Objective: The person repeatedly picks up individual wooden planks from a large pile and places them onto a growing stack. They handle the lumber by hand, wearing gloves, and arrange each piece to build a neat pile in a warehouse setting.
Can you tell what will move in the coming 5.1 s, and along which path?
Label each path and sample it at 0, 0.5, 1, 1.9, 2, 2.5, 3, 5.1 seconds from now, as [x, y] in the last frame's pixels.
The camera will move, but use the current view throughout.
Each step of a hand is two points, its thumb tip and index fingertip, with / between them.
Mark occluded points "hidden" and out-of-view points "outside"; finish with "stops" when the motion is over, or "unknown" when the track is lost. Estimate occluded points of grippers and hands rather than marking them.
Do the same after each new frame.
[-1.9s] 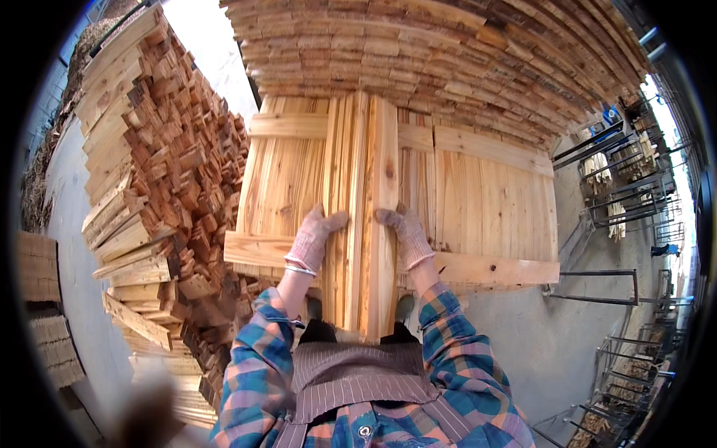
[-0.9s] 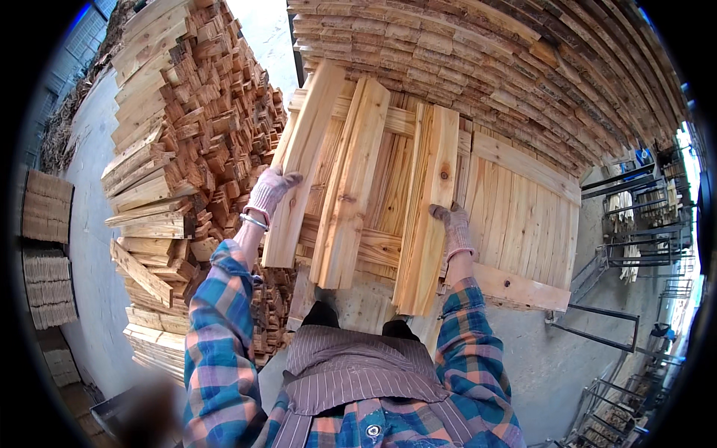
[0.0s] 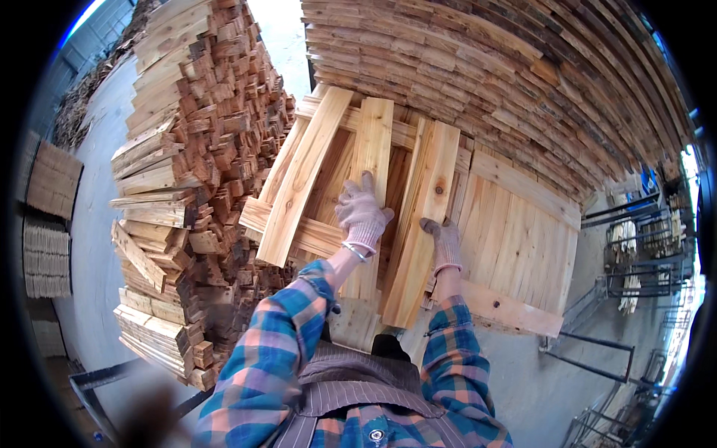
wooden plank with dark knot: [426, 222] [430, 224] [441, 229] [389, 206] [387, 202] [405, 210] [412, 208] [435, 200]
pale wooden plank: [300, 174] [300, 174] [300, 174] [286, 164] stops
yellowish wooden plank: [367, 190] [351, 181] [367, 183] [306, 169] stops
left hand: [387, 215]/[364, 178] [362, 210]/[334, 170] [360, 193]/[344, 171] [288, 161]/[282, 161] [287, 155]/[282, 155] [277, 158]/[275, 166] [284, 153]/[281, 163] [339, 250]/[355, 274]
right hand: [424, 219]/[434, 219] [428, 221]/[437, 218] [439, 232]/[445, 229] [387, 197]/[393, 198] [384, 195]/[389, 196] [410, 200]/[422, 192] [410, 192]/[421, 182] [438, 198]/[446, 182]

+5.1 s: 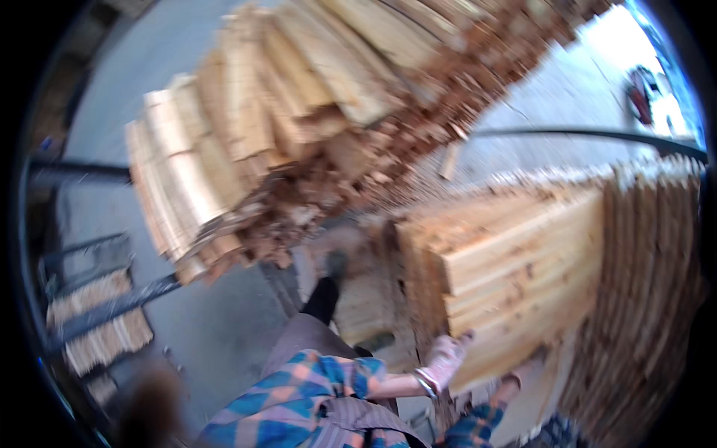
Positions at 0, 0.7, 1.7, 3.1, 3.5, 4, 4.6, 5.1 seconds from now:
wooden plank with dark knot: [527, 336] [536, 333] [536, 333] [536, 333] [536, 333] [536, 333] [534, 320] [537, 295]
knotty wooden plank: hidden hidden [196, 94] [615, 335] [646, 339] [533, 396] [527, 352] [527, 352]
knotty wooden plank: hidden hidden [225, 90] [605, 175] [651, 260] [527, 404] [519, 399] [519, 399]
light wooden planks: hidden hidden [231, 87] [656, 244] [659, 299] [532, 414] [516, 409] [515, 405]
left hand: [470, 331]/[454, 351] [225, 166]/[216, 159] [202, 135]/[206, 132] [434, 301]/[449, 237] [545, 332]/[558, 301] [524, 388]/[524, 373] [503, 334]/[533, 318] [515, 303]/[537, 273]
right hand: [535, 347]/[545, 338] [371, 256]/[393, 213] [239, 161]/[254, 166] [492, 430]/[608, 373] [542, 388]/[601, 359] [509, 414]/[535, 418] [512, 421]/[518, 413] [516, 410]/[519, 403]

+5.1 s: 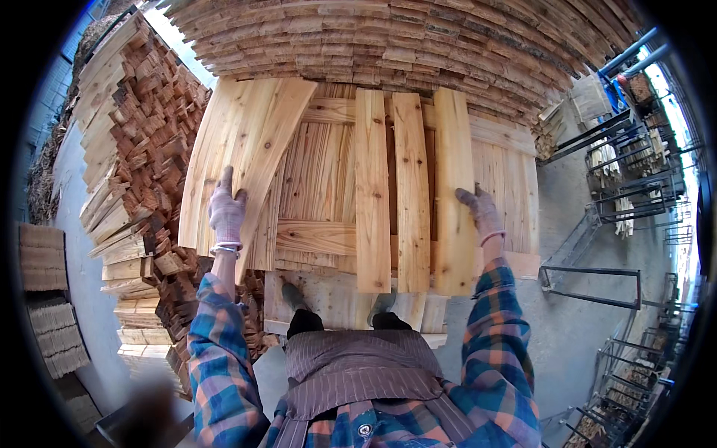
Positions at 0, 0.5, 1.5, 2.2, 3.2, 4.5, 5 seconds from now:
wooden plank with dark knot: [267, 162] [275, 164] [278, 182] [278, 182] [290, 280] [295, 138] [274, 113]
knotty wooden plank: [412, 190] [332, 184] stops
light wooden planks: [455, 190] [367, 181] [425, 181] [420, 192] [411, 189] [416, 180] [416, 180]
left hand: [250, 193]/[231, 169] [274, 193]/[244, 169] [217, 165]/[198, 162] [200, 166]/[183, 165] [283, 259]/[290, 256] [189, 233]/[181, 236] [210, 193]/[185, 198]
right hand: [457, 192]/[462, 183] [363, 179]/[382, 171] [415, 190]/[444, 168] [423, 186]/[441, 169] [416, 181]/[433, 161] [355, 182]/[343, 147] [345, 148]/[329, 115]

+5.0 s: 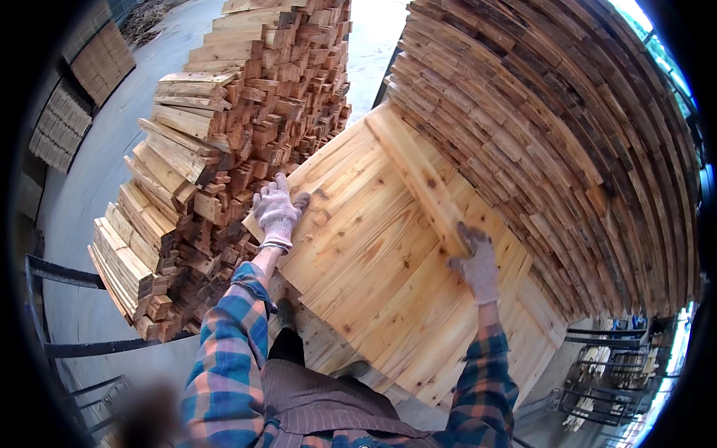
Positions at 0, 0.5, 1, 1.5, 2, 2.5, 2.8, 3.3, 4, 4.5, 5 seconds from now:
wooden plank with dark knot: [417, 181] [418, 161] [434, 174] stops
wavy-grained wooden plank: hidden hidden [163, 156] [171, 158] [208, 229] [320, 257] [328, 254] [340, 274] [337, 267] [344, 261] [361, 258]
grained wooden plank: hidden hidden hidden hidden [236, 216] [336, 242] [367, 246] [496, 355] [480, 356] hidden hidden
left hand: [308, 197]/[280, 178] [318, 194]/[284, 179] [279, 198]/[271, 186] [199, 300]/[199, 297] [203, 223]/[219, 222] [323, 333]/[322, 312] [342, 310]/[344, 263] [340, 312]/[372, 272] [358, 294]/[378, 277] [369, 283]/[373, 275] [373, 283]/[380, 269]
right hand: [449, 263]/[459, 227] [455, 224]/[457, 194] [302, 178]/[305, 144] [204, 156]/[203, 131] [245, 268]/[249, 241] [380, 306]/[394, 263] [387, 321]/[417, 277] [476, 369]/[492, 361] [417, 352]/[439, 326] [398, 351]/[407, 322] [426, 327]/[451, 303]

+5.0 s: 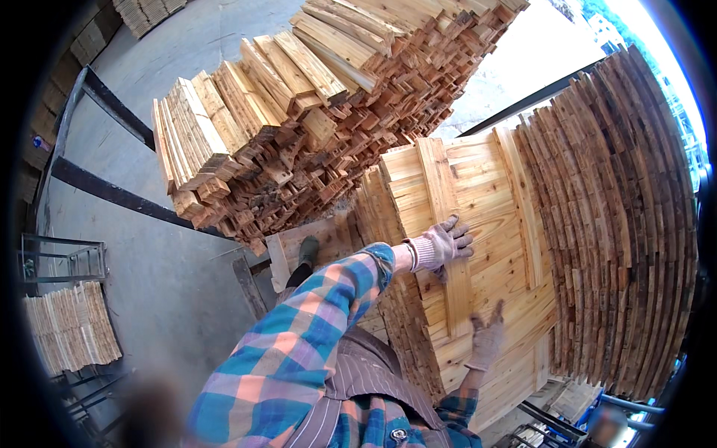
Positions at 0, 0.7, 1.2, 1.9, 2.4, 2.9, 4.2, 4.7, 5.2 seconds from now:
wavy-grained wooden plank: [448, 235] [447, 281] stops
bundle of pale planks: [179, 140] [179, 140] [179, 140] [185, 137] [204, 183] [233, 217] [486, 242] stops
bundle of pale planks: [202, 125] [202, 125] [202, 125] [202, 123] [233, 165] [259, 207] [503, 317] [498, 398] [503, 395]
thin pale wooden plank: hidden hidden hidden hidden hidden hidden [514, 299] [488, 330] [480, 316]
left hand: [448, 260]/[459, 251] [419, 251]/[408, 213] [191, 196]/[179, 209] [205, 169]/[200, 180] [209, 223]/[212, 221] [213, 228]/[224, 232] [502, 329]/[516, 287] [482, 345]/[500, 313] [477, 329]/[495, 302]
right hand: [468, 315]/[495, 304] [432, 310]/[454, 282] [264, 194]/[261, 161] [229, 145]/[237, 128] [260, 184]/[262, 193] [255, 196]/[254, 208] [512, 334]/[499, 309] [498, 406]/[495, 404] [491, 396]/[515, 400]

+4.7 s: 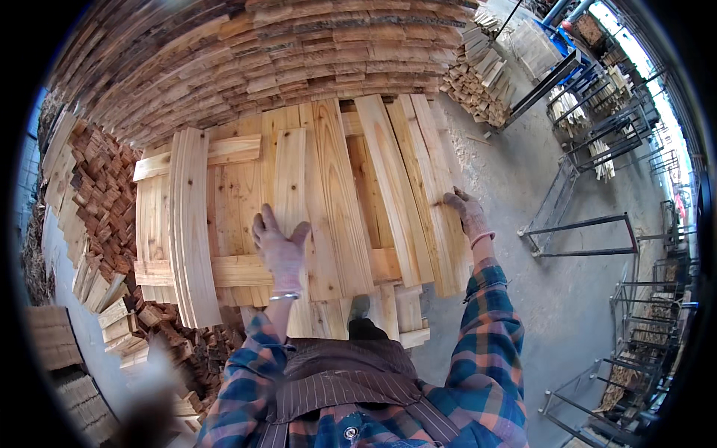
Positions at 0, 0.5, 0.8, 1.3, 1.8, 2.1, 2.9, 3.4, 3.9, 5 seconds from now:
bundle of pale planks: [431, 190] [422, 188] [425, 190] [434, 182] [436, 169] [432, 173] [440, 182] [440, 182] [440, 182] hidden
thin pale wooden plank: [291, 224] [282, 225] [282, 225] [280, 219] [272, 228] [281, 224] [302, 240] [419, 315] [435, 295] [289, 155]
left hand: [311, 230]/[272, 207] [296, 229]/[265, 207] [296, 228]/[265, 207] [303, 220]/[279, 208] [297, 227]/[267, 209] [298, 230]/[268, 209] [315, 223]/[285, 200] [262, 238]/[251, 220] [276, 251]/[261, 231] [289, 246]/[281, 235]
right hand: [444, 193]/[447, 190] [416, 206]/[442, 166] [423, 202]/[450, 170] [442, 194]/[461, 170] [431, 188]/[455, 154] [431, 191]/[451, 161] [389, 205]/[401, 182] [437, 300]/[441, 296] [430, 283]/[466, 265] [229, 195]/[243, 182]

